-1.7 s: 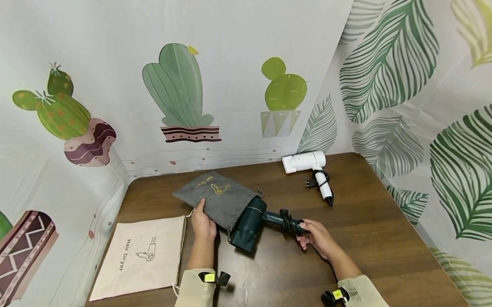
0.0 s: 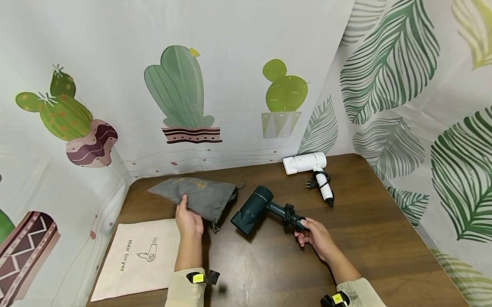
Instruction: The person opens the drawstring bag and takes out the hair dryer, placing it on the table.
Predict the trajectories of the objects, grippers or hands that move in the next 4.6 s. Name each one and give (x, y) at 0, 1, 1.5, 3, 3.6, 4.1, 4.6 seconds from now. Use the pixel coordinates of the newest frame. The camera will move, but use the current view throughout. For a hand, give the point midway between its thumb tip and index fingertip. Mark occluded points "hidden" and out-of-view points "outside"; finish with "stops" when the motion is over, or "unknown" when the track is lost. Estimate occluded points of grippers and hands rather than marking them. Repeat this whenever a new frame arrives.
gray drawstring bag: (198, 195) (184, 198) (175, 200) (161, 199) stops
dark green hair dryer: (264, 209) (269, 196) (270, 192) (273, 185) (274, 183) stops
left hand: (187, 194) (166, 200) (156, 211) (142, 221) (149, 211) (146, 219) (144, 223)
right hand: (302, 226) (300, 216) (299, 213) (297, 208) (297, 204) stops

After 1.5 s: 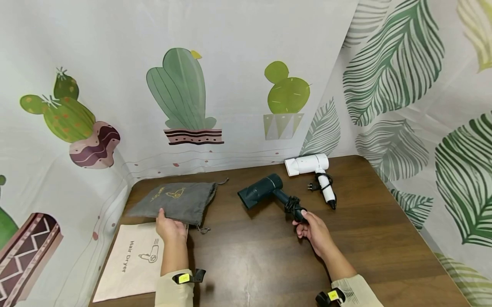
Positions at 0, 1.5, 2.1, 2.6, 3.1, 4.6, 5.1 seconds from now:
gray drawstring bag: (177, 201) (163, 200) stops
dark green hair dryer: (271, 194) (274, 187) (276, 184) (276, 183) (276, 183) (275, 179) (275, 178)
left hand: (158, 212) (144, 222) (151, 212) (148, 220) (146, 224) (182, 216) (183, 219)
right hand: (301, 215) (299, 210) (299, 206) (298, 205) stops

